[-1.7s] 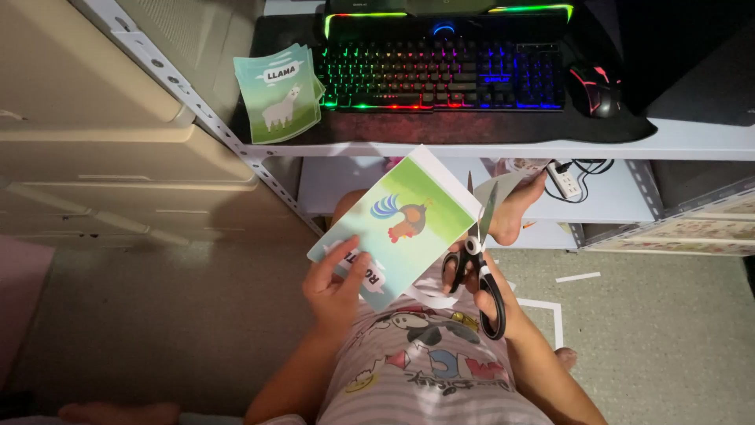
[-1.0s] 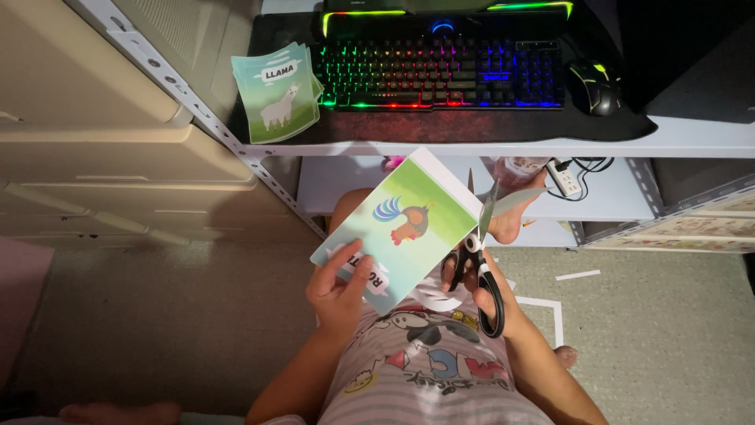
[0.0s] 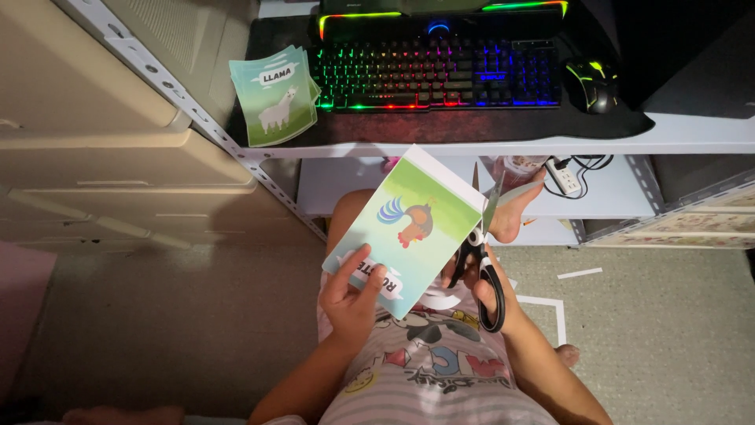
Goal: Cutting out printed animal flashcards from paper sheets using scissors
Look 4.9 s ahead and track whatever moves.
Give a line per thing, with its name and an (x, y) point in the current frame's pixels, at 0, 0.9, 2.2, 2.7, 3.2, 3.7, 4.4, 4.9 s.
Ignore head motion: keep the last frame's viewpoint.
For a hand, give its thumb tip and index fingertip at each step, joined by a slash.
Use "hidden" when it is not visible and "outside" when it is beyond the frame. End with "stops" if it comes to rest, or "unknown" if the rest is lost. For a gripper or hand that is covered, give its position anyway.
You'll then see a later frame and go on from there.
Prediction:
rooster flashcard: (403, 230) (403, 232) (404, 234) (399, 229) (389, 224) (379, 223) stops
black and white scissors: (477, 244) (477, 245) (477, 244) (474, 247) (471, 253) (466, 263) stops
left hand: (382, 275)/(367, 255) (382, 276)/(367, 257) (384, 275)/(370, 254) (374, 270)/(363, 249) (364, 257)/(352, 235) (350, 240)/(342, 214) (346, 236)/(344, 211) (347, 234)/(344, 208)
right hand: (479, 284)/(466, 222) (481, 283)/(464, 227) (480, 278)/(464, 221) (486, 285)/(452, 238) (486, 294)/(446, 251) (483, 305)/(444, 268) (483, 309)/(445, 277) (481, 301)/(445, 278)

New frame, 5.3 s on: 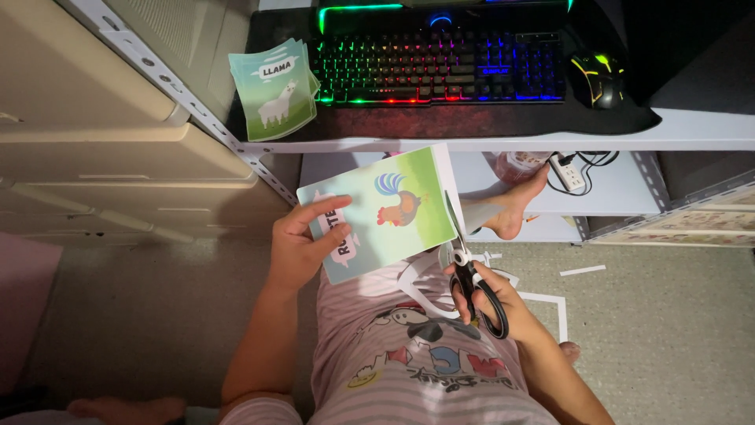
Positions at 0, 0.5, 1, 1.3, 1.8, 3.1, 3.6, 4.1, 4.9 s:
rooster flashcard: (377, 215) (379, 214) (378, 227) (375, 228) (362, 236) (327, 249) (340, 262) (344, 264) (338, 263)
black and white scissors: (464, 261) (462, 261) (458, 262) (455, 262) (440, 258) (406, 252) stops
left hand: (347, 227)/(346, 200) (349, 226)/(346, 198) (349, 241)/(346, 212) (346, 241)/(343, 212) (334, 252)/(331, 222) (304, 267)/(300, 241) (314, 278)/(312, 252) (319, 281)/(317, 255) (312, 277)/(311, 251)
right hand: (477, 295)/(447, 274) (469, 295)/(448, 274) (467, 292)/(440, 268) (461, 291)/(438, 269) (443, 282)/(423, 269) (405, 273)/(392, 260) (414, 270)/(397, 263) stops

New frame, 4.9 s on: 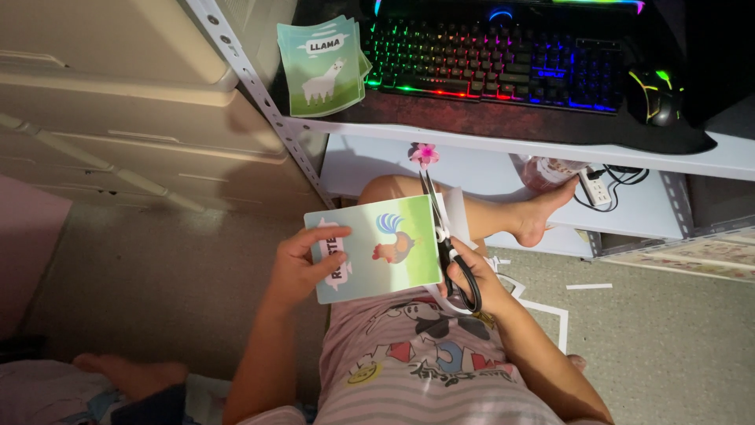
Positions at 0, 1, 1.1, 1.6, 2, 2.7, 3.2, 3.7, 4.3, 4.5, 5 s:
rooster flashcard: (373, 248) (369, 250) (369, 251) (368, 250) (368, 251) (370, 251) (366, 252) (347, 255) (296, 115) (336, 78) (326, 64)
black and white scissors: (445, 243) (445, 245) (445, 245) (445, 245) (445, 245) (445, 246) (444, 247) (437, 251) (410, 271) (418, 265) (435, 262)
left hand: (345, 260)/(346, 233) (341, 257)/(344, 231) (337, 254)/(341, 229) (337, 255)/(342, 229) (339, 256)/(342, 230) (340, 256)/(343, 230) (337, 254)/(341, 229) (322, 259)/(326, 235) (288, 141)/(275, 100) (285, 70)/outside (306, 22)/outside
right hand: (455, 266)/(432, 252) (454, 269)/(433, 253) (453, 271)/(433, 256) (451, 273)/(431, 257) (453, 273)/(432, 258) (452, 274)/(433, 257) (454, 274)/(435, 258) (443, 275)/(429, 264) (408, 287)/(404, 278) (423, 286)/(408, 272) (437, 280)/(420, 262)

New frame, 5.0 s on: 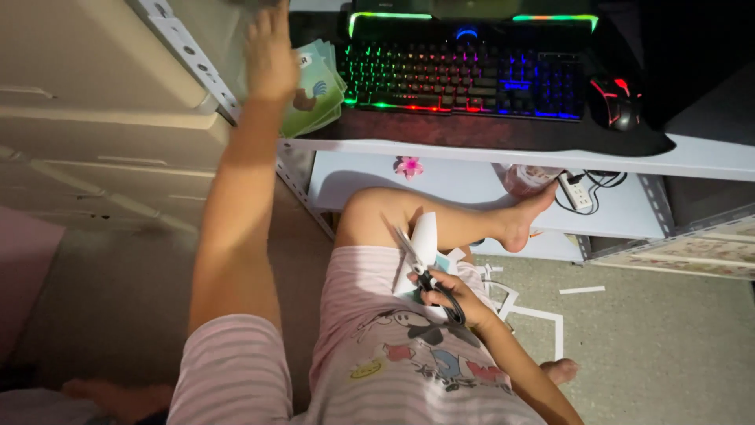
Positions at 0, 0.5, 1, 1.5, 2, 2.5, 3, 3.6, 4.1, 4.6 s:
black and white scissors: (423, 275) (466, 258) (480, 258) (483, 261) (472, 266) (469, 261) (471, 263) (480, 274) stops
duck flashcard sheet: (422, 251) (432, 258) (386, 211) (417, 189) (408, 189) (402, 200) (400, 194) stops
left hand: (289, 51)/outside (417, 283)/(438, 245) (352, 202)/(359, 201) (373, 172)/(369, 185) (360, 178)/(349, 215) (406, 220)/(328, 182) (417, 248)/(380, 205) (399, 249)/(377, 202) stops
right hand: (426, 294)/(409, 276) (470, 271)/(447, 257) (475, 274)/(463, 263) (489, 287)/(464, 268) (479, 298)/(453, 268) (471, 287)/(449, 258) (475, 290)/(452, 261) (493, 306)/(459, 268) (493, 305)/(459, 273) (492, 310)/(458, 279)

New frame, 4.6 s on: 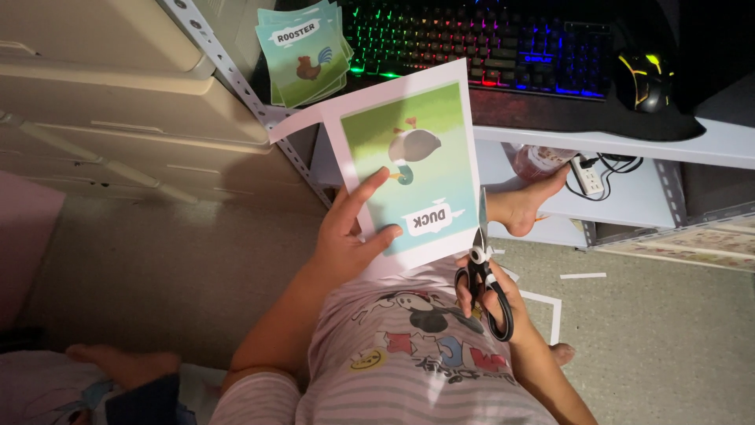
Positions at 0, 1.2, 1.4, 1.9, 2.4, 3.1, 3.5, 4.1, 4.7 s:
duck flashcard sheet: (408, 170) (406, 169) (406, 169) (407, 171) (421, 181) (427, 191) (424, 192) (431, 205) (428, 205)
left hand: (396, 230)/(379, 174) (393, 227)/(379, 168) (393, 228)/(379, 168) (394, 229)/(380, 167) (400, 239)/(392, 179) (404, 245)/(400, 188) (404, 246)/(398, 188) (415, 242)/(413, 190) (412, 240)/(407, 183)
right hand: (492, 295)/(459, 262) (486, 298)/(458, 268) (486, 298)/(460, 267) (483, 296)/(461, 269) (486, 296)/(467, 258) (472, 286)/(468, 252) stops

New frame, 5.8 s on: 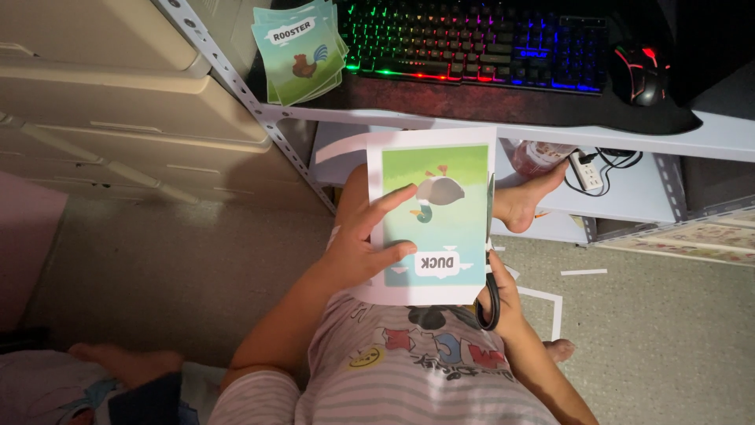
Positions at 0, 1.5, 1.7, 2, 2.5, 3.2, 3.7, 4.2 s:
black and white scissors: (488, 255) (497, 249) (496, 248) (498, 238) (563, 213) (566, 203) (568, 223) (498, 241)
duck flashcard sheet: (433, 216) (445, 231) (444, 231) (437, 211) (439, 244) (451, 216) (432, 183) (451, 188)
left hand: (414, 251)/(411, 190) (424, 263)/(427, 200) (424, 261)/(425, 199) (408, 237)/(400, 169) (407, 250)/(452, 206) (418, 239)/(412, 220) (400, 201)/(379, 182) (416, 228)/(398, 206)
right hand: (483, 277)/(474, 242) (486, 271)/(479, 240) (484, 270)/(477, 241) (487, 267)/(476, 243) (512, 232)/(541, 200) (502, 222)/(538, 193) (528, 239)/(549, 215) (489, 269)/(471, 233)

